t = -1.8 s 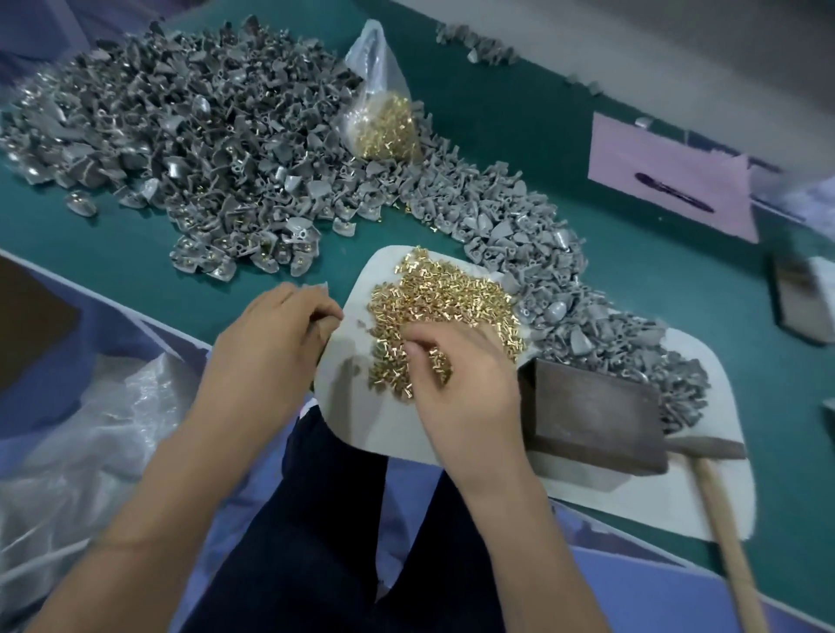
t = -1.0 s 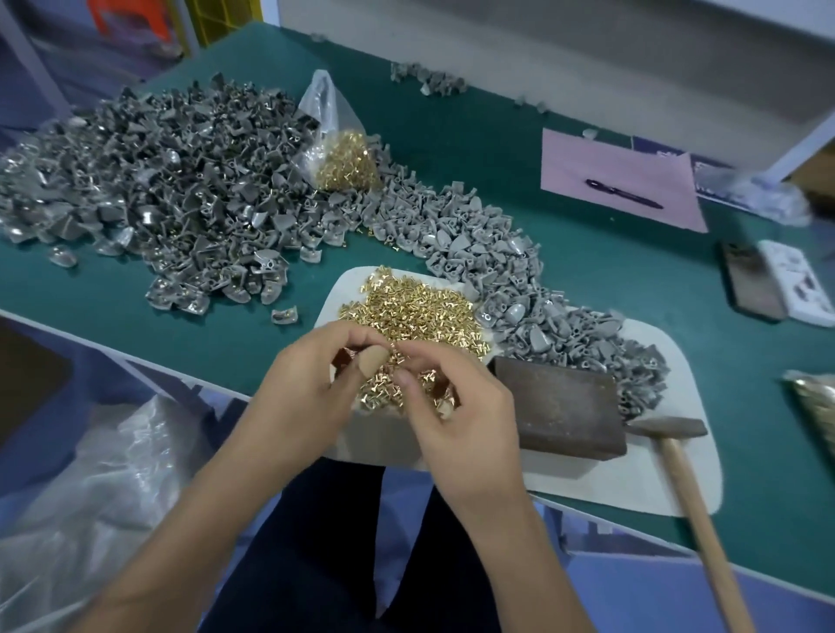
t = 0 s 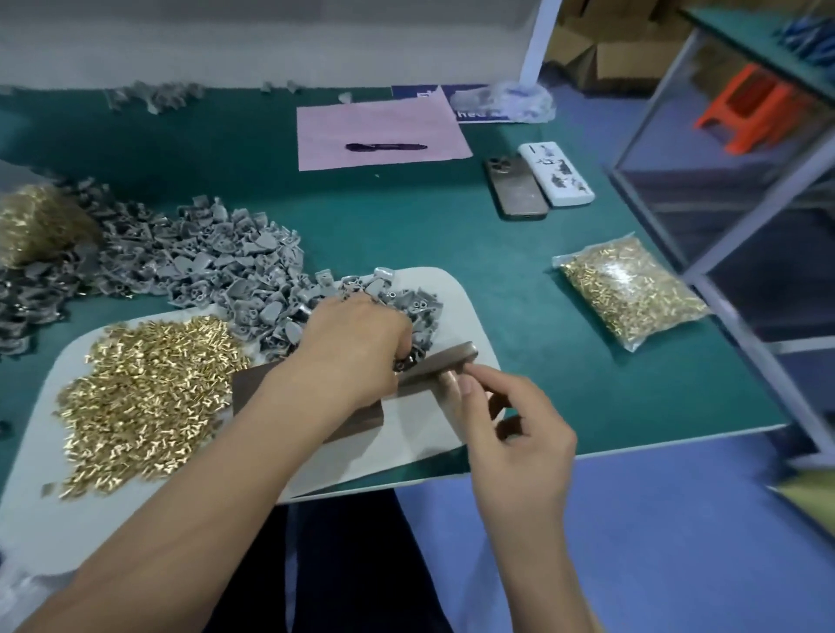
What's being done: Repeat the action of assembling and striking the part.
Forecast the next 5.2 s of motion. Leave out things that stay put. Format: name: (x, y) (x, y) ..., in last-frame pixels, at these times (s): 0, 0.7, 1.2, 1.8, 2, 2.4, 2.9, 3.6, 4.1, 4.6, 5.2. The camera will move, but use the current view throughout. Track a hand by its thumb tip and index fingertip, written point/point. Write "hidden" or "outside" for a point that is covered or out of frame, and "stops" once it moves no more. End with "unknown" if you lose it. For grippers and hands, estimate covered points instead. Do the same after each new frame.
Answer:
wooden-handled hammer: (446, 380) (446, 380) (446, 380) (446, 380) (446, 380) (446, 380) (446, 380) (446, 380) (448, 376) (327, 376) (318, 397)
small grey part: hidden hidden (419, 358) (315, 379) (287, 418) (258, 425) (252, 427) (259, 428) (272, 420) stops
tiny brass rivet: hidden hidden hidden (378, 390) (306, 403) (272, 416) (273, 416) (274, 417) (283, 413) stops
left hand: (394, 362)/(406, 346) (414, 342)/(413, 342) (421, 351)/(428, 346) (316, 382)/(322, 366) (284, 415)/(289, 400) (274, 421)/(274, 404) (269, 422)/(271, 407) (269, 423)/(267, 410) (274, 419)/(271, 405) stops
right hand: (470, 382)/(465, 371) (471, 394)/(464, 386) (460, 393)/(453, 386) (387, 397)/(378, 390) (322, 407)/(308, 401) (282, 411)/(274, 418) (278, 409)/(272, 417) (276, 411)/(273, 410) (450, 395)/(456, 405) (324, 395)/(330, 379) (315, 418)/(317, 399)

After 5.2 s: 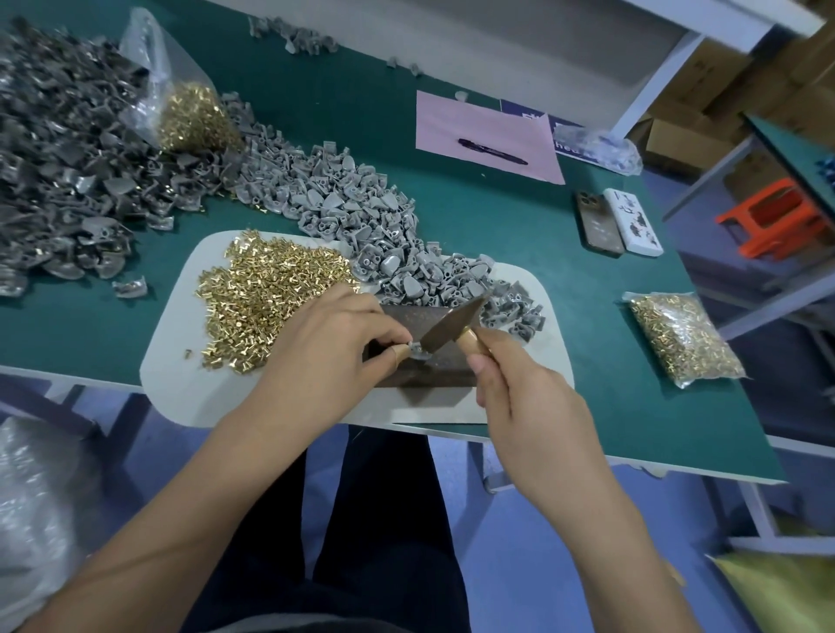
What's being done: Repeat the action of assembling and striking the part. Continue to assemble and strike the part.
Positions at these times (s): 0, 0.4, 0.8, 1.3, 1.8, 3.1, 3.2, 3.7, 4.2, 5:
wooden-handled hammer: (468, 341) (465, 340) (479, 329) (493, 342) (528, 378) (528, 346) stops
small grey part: (419, 351) (420, 350) (420, 349) (420, 349) (427, 347) (241, 313) (193, 312) (123, 304) stops
left hand: (409, 348)/(410, 339) (410, 350)/(410, 333) (412, 348)/(412, 331) (414, 347)/(411, 335) (412, 352)/(411, 345) (222, 321)/(226, 316) (173, 327)/(171, 317) (125, 318)/(99, 350) (202, 428)/(167, 390) (195, 391)/(168, 391)
right hand: (475, 355)/(463, 342) (481, 352)/(468, 325) (488, 346)/(477, 318) (506, 357)/(496, 321) (540, 413)/(538, 368) (249, 317)/(241, 308) (193, 311)/(187, 302) (247, 302)/(251, 295) (199, 357)/(199, 332) (152, 329)/(169, 332)

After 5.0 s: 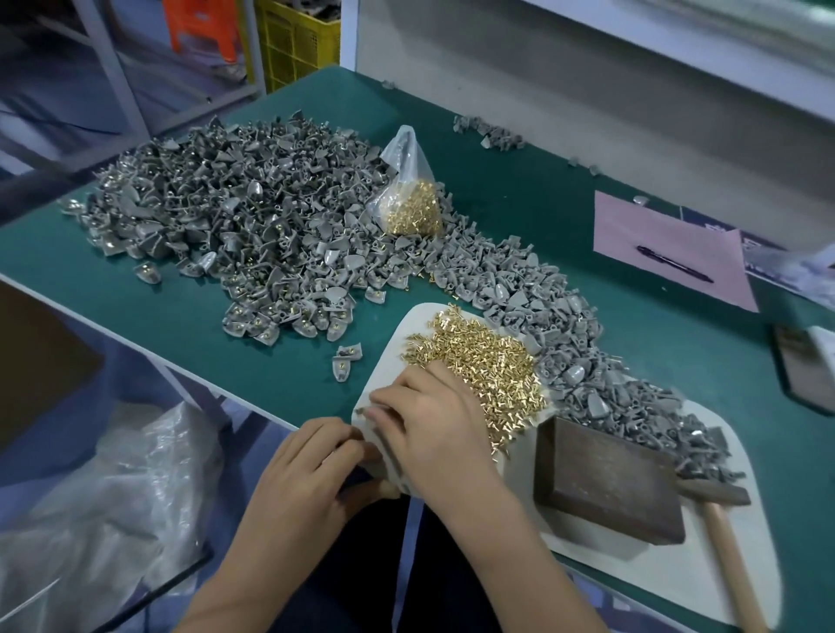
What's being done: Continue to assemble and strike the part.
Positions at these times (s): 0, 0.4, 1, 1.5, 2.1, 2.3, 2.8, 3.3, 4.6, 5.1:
small grey part: hidden hidden hidden hidden (600, 405) (605, 407) (642, 455) (599, 468) (587, 463) (578, 462)
tiny brass rivet: hidden hidden hidden (538, 427) (690, 481) (681, 474) (687, 477) (674, 483) (589, 460) (583, 458)
left hand: (387, 470)/(363, 462) (393, 471)/(369, 457) (337, 417)/(325, 427) (483, 457)/(487, 451) (603, 412)/(622, 399) (606, 420)/(618, 407) (631, 458)/(641, 456) (624, 499)/(629, 446) (588, 466)/(592, 456) (567, 460)/(579, 450)
right hand: (368, 403)/(376, 406) (343, 394)/(367, 395) (357, 367)/(363, 380) (542, 438)/(536, 428) (688, 487)/(695, 484) (674, 479)/(684, 481) (686, 486)/(688, 476) (672, 492)/(677, 482) (595, 459)/(587, 460) (592, 454)/(578, 461)

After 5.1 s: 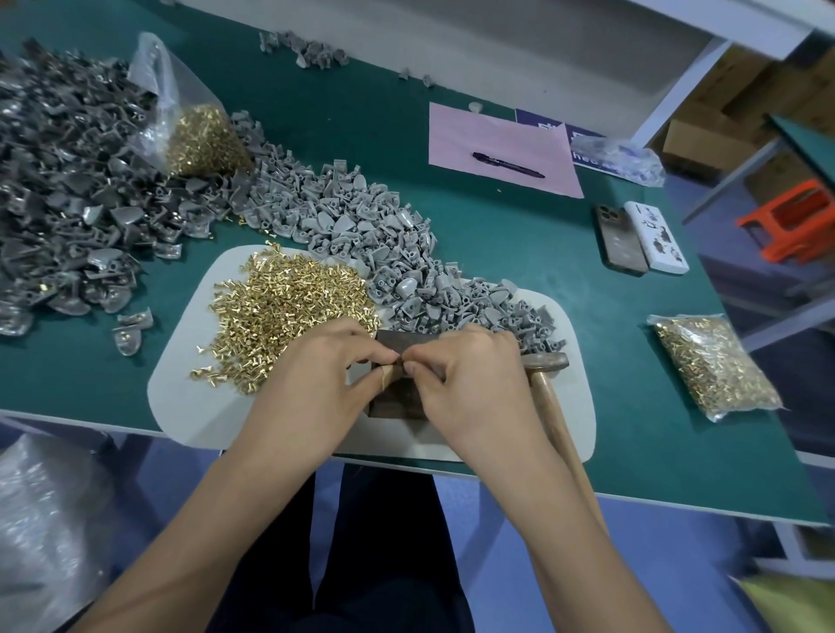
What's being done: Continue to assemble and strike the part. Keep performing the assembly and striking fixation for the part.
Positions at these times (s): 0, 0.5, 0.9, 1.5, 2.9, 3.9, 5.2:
wooden-handled hammer: (541, 385) (541, 385) (542, 383) (477, 374) (469, 384) (539, 401) (549, 395)
small grey part: (399, 368) (403, 368) (425, 378) (432, 380) (429, 381) (395, 371) (101, 337)
tiny brass rivet: (402, 363) (405, 362) (425, 377) hidden hidden (395, 371) hidden
left hand: (389, 369)/(398, 357) (403, 367)/(400, 354) (415, 376)/(414, 369) (421, 377)/(421, 368) (420, 374)/(418, 368) (382, 379)/(380, 377) (87, 352)/(81, 344)
right hand: (409, 357)/(398, 368) (415, 362)/(405, 358) (534, 398)/(565, 395) (508, 396)/(488, 378) (498, 407)/(487, 375) (526, 415)/(537, 393) (188, 335)/(200, 343)

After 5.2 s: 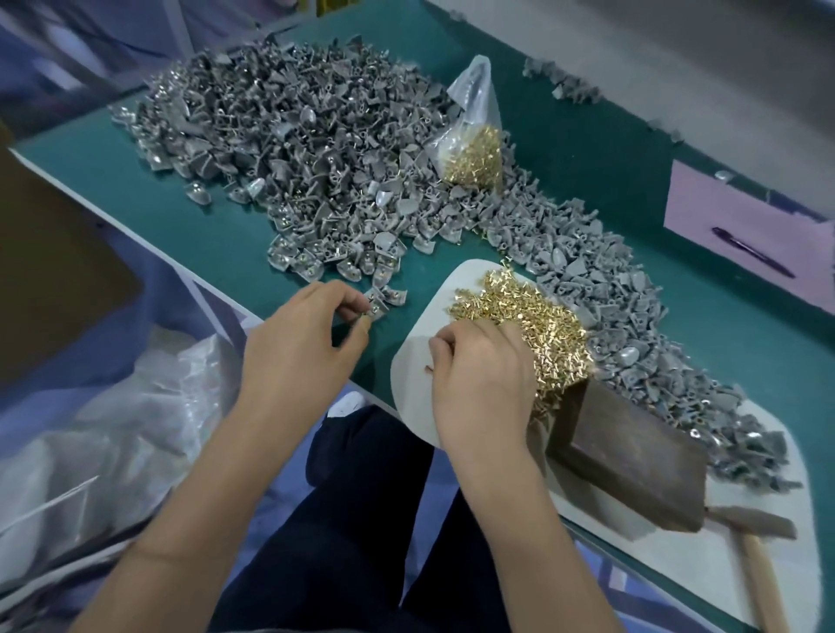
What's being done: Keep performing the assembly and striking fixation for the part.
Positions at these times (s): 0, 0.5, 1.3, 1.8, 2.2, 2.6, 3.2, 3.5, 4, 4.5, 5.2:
small grey part: hidden hidden (595, 336) (615, 340) (672, 372) (635, 441) (640, 443) (630, 440) (629, 439) (627, 437) (635, 442)
tiny brass rivet: hidden (600, 366) (701, 433) (713, 435) (709, 444) (694, 455) (668, 445) (631, 433) stops
left hand: (362, 318)/(364, 311) (542, 365)/(549, 359) (607, 343)/(609, 322) (631, 350)/(633, 348) (675, 387)/(693, 377) (636, 432)/(668, 424) (639, 447)/(653, 423) (625, 438)/(627, 430) (624, 438)/(625, 435) (621, 438)/(622, 430) (635, 441)/(632, 428)
right hand: (437, 332)/(438, 341) (607, 377)/(600, 354) (704, 447)/(706, 431) (717, 449)/(721, 436) (710, 457)/(714, 442) (700, 465)/(700, 452) (672, 456)/(669, 449) (639, 434)/(630, 429) (637, 432)/(626, 436) (643, 430)/(626, 434) (640, 440)/(632, 428)

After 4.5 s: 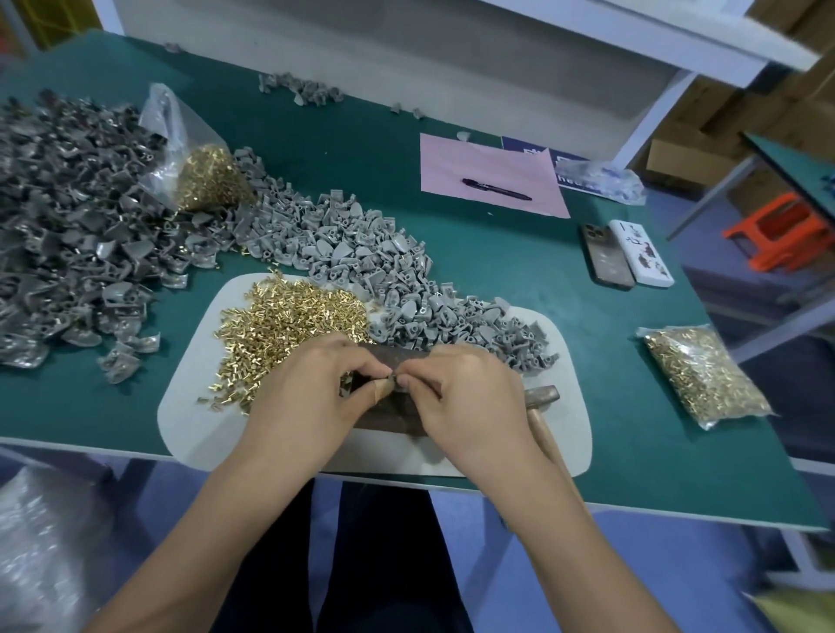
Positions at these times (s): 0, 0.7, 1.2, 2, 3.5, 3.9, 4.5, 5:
wooden-handled hammer: (536, 418) (536, 418) (535, 423) (493, 377) (542, 388) (532, 424) (511, 429) (511, 429)
small grey part: (394, 381) (396, 382) (430, 390) (431, 391) (431, 394) (427, 398) (258, 398) (128, 375)
tiny brass rivet: (395, 377) (397, 378) (430, 389) (431, 390) (431, 393) (427, 397) hidden hidden
left hand: (390, 383)/(389, 377) (394, 382)/(392, 372) (414, 392)/(416, 384) (420, 389)/(420, 380) (419, 388)/(420, 386) (405, 405)/(408, 404) (245, 412)/(251, 398) (122, 389)/(113, 393)
right hand: (398, 370)/(391, 378) (405, 378)/(394, 372) (536, 444)/(547, 432) (506, 395)/(495, 373) (550, 409)/(545, 376) (529, 438)/(531, 414) (270, 398)/(265, 389) (203, 398)/(207, 389)

